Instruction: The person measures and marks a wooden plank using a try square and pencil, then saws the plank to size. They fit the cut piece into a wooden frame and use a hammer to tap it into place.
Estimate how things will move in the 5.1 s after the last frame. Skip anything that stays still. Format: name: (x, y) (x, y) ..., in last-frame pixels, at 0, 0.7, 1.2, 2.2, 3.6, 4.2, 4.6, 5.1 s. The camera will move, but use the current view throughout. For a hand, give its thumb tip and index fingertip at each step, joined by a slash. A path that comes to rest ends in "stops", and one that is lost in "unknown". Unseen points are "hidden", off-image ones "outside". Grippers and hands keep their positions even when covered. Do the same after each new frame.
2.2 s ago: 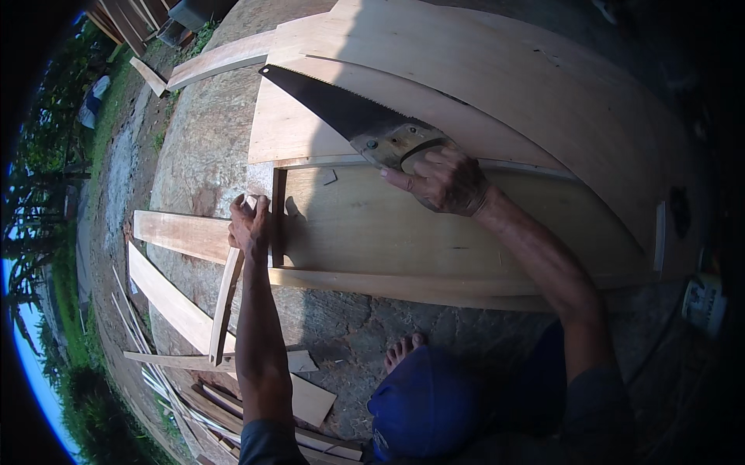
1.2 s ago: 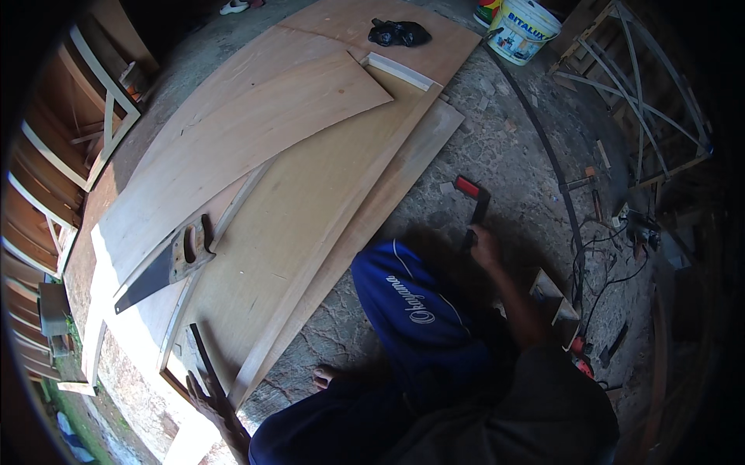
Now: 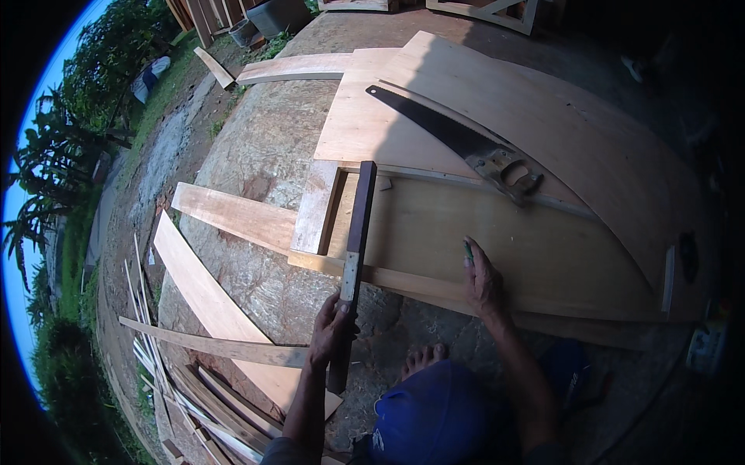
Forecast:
narrow dark-sided wooden plank: (353, 270) (345, 268) (345, 268) (347, 268) (345, 269) (345, 270) (361, 257) (455, 207)
green pencil: (469, 250) (461, 245) (429, 247) (382, 268) (380, 267) (379, 267) (404, 283) (474, 227)
left hand: (349, 308)/(346, 293) (339, 309)/(336, 293) (342, 307)/(339, 289) (344, 309)/(338, 291) (342, 309)/(339, 293) (342, 310)/(338, 291) (364, 301)/(372, 288) (409, 257)/(415, 250)
right hand: (470, 261)/(472, 237) (458, 255)/(462, 234) (427, 236)/(419, 242) (367, 260)/(371, 269) (365, 260)/(369, 271) (365, 258)/(368, 269) (389, 272)/(387, 272) (449, 227)/(455, 223)

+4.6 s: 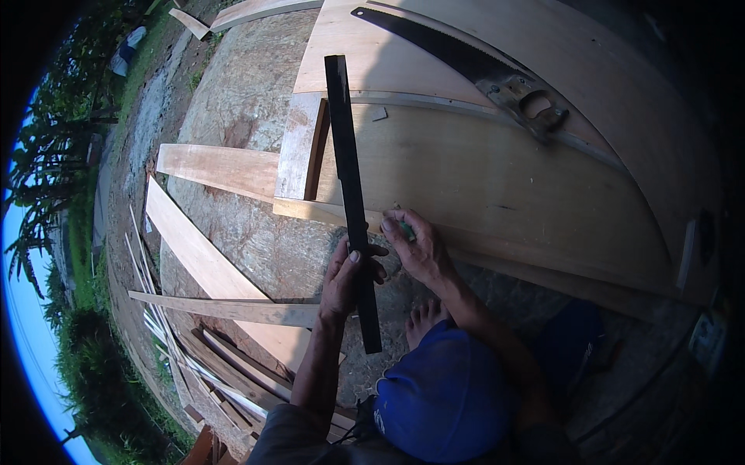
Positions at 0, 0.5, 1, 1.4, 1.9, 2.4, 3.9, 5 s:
narrow dark-sided wooden plank: (353, 200) (464, 140) (488, 214) (515, 220) (502, 200) (476, 191) (460, 216) (455, 217)
green pencil: (405, 229) (488, 165) (512, 203) (637, 253) hidden hidden (600, 253) (540, 243)
try square with red handle: hidden hidden hidden (611, 365) (611, 365) (611, 365) (578, 208) (510, 207)
left hand: (359, 252)/(369, 235) (409, 199)/(418, 190) (438, 212)/(438, 178) (462, 234)/(451, 223) (453, 223)/(442, 213) (441, 212)/(428, 217) (421, 253)/(413, 227) (414, 263)/(392, 246)
right hand: (386, 218)/(385, 216) (458, 164)/(465, 158) (505, 232)/(503, 204) (618, 268)/(628, 249) (569, 355)/(576, 359) (590, 351)/(592, 359) (582, 250)/(583, 233) (519, 240)/(515, 226)

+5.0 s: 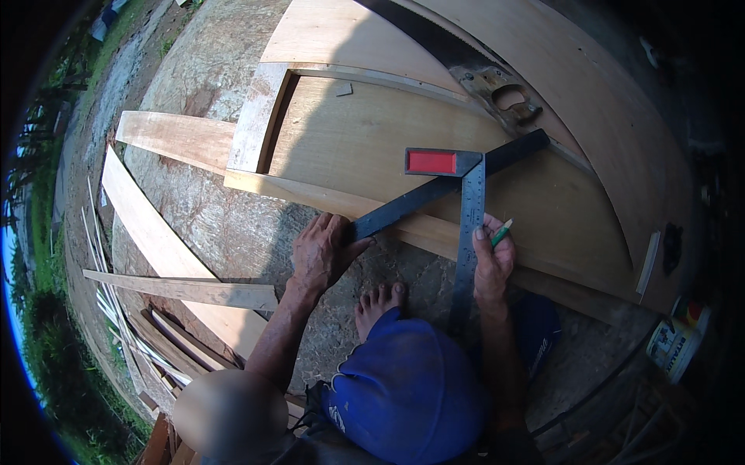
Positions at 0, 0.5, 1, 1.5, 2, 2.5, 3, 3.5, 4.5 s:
narrow dark-sided wooden plank: (413, 201) (423, 201) (426, 202) (425, 202) (420, 206) (372, 187) (354, 175) (292, 172) (281, 189)
green pencil: (501, 235) (439, 244) (437, 243) (436, 244) (464, 237) (575, 262) (467, 207) (369, 270) (375, 218)
try square with red handle: (473, 195) (402, 216) (400, 217) (400, 218) (432, 206) (566, 237) (554, 234) stops
left hand: (367, 246)/(344, 226) (365, 242)/(339, 197) (366, 246)/(353, 191) (366, 245)/(354, 193) (365, 240)/(359, 200) (305, 189)/(321, 167) (293, 178)/(294, 152) (312, 213)/(287, 181) (284, 233)/(266, 200)
right hand: (479, 229)/(476, 216) (422, 243)/(414, 233) (421, 243)/(412, 236) (419, 245)/(413, 237) (449, 237)/(443, 231) (559, 248)/(562, 244) (457, 214)/(466, 189) (361, 273)/(368, 235) (370, 219)/(367, 200)

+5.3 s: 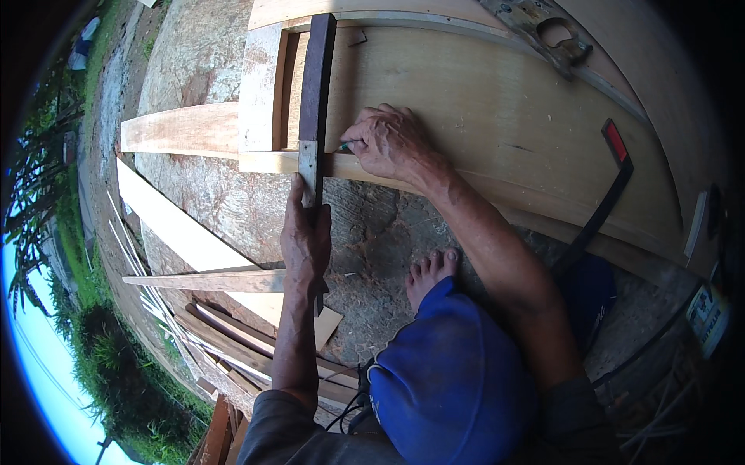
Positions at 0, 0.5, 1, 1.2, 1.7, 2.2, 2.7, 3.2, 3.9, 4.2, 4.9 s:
narrow dark-sided wooden plank: (311, 160) (309, 159) (306, 159) (305, 161) (307, 159) (305, 163) (334, 171) (343, 131) (410, 131) (438, 144) (438, 140)
green pencil: (346, 146) (332, 143) (339, 132) (335, 153) (336, 152) (335, 150) (368, 148) (374, 159) (604, 193) (617, 193) (540, 210)
try square with red handle: (613, 193) (613, 193) (613, 193) (613, 193) (613, 193) (613, 193) (613, 193) (613, 193) (622, 187) (621, 183) (509, 152)
left hand: (323, 210)/(295, 178) (321, 211)/(293, 177) (319, 212)/(291, 181) (318, 213)/(290, 181) (321, 212)/(293, 180) (318, 209)/(290, 177) (341, 212)/(332, 178) (318, 193)/(293, 168) (398, 181)/(381, 158) (408, 189)/(392, 171) (396, 188)/(377, 157)
right hand: (357, 144)/(351, 140) (343, 145)/(333, 145) (359, 142)/(350, 137) (361, 155)/(346, 147) (359, 158)/(345, 151) (358, 154)/(344, 147) (345, 161)/(361, 142) (356, 178)/(358, 141) (590, 187)/(617, 179) (604, 185)/(614, 190) (517, 191)/(513, 180)

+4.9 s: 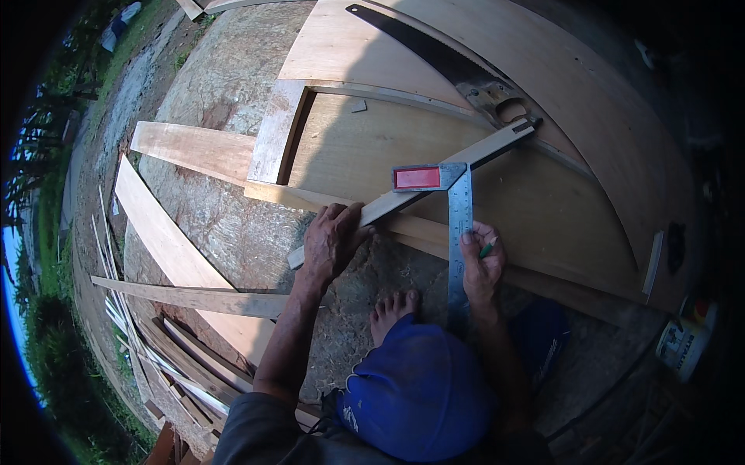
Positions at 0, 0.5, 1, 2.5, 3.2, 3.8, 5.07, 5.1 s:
narrow dark-sided wooden plank: (407, 195) (391, 188) (412, 210) (434, 195) (429, 203) (431, 205) (372, 192) (372, 191)
green pencil: (487, 249) (442, 212) (454, 236) (470, 180) (454, 197) (458, 196) (361, 203) (365, 205)
try square with red handle: (460, 200) (412, 182) (416, 212) (392, 237) (396, 303) (407, 295) (355, 216) (356, 215)
left hand: (370, 231)/(358, 205) (365, 218)/(346, 215) (378, 251)/(357, 233) (401, 254)/(390, 218) (404, 283)/(397, 252) (406, 279)/(397, 251) (352, 239)/(339, 203) (352, 238)/(339, 202)
right hand: (467, 233)/(465, 226) (423, 202)/(422, 200) (429, 235)/(427, 228) (441, 169)/(446, 172) (422, 193)/(433, 189) (424, 191)/(434, 184) (386, 219)/(375, 210) (391, 221)/(381, 212)

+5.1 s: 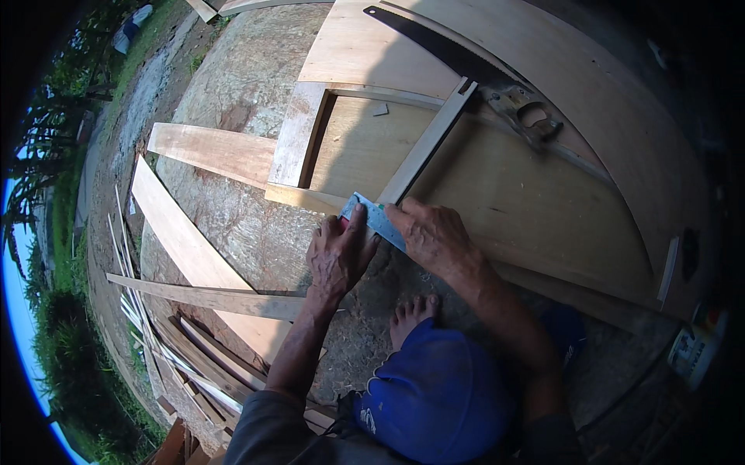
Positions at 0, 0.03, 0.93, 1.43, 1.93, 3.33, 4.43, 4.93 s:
narrow dark-sided wooden plank: (393, 195) (394, 194) (363, 197) (366, 193) (367, 194) (373, 190) (367, 191) (302, 139)
green pencil: (383, 207) (387, 208) (416, 201) (407, 220) (421, 225) (421, 214) (544, 207) (583, 209)
try square with red handle: (377, 220) (378, 218) (361, 197) (360, 218) (371, 220) (367, 216) (508, 172) (558, 192)
left hand: (373, 242)/(361, 206) (373, 241)/(361, 205) (346, 237)/(292, 202) (359, 250)/(311, 203) (355, 247)/(320, 202) (354, 246)/(324, 200) (357, 244)/(327, 213) (291, 183)/(275, 177)
right hand: (408, 223)/(397, 213) (413, 224)/(403, 216) (411, 237)/(408, 210) (400, 263)/(400, 231) (409, 270)/(411, 237) (416, 249)/(410, 224) (513, 243)/(530, 211) (566, 221)/(576, 198)

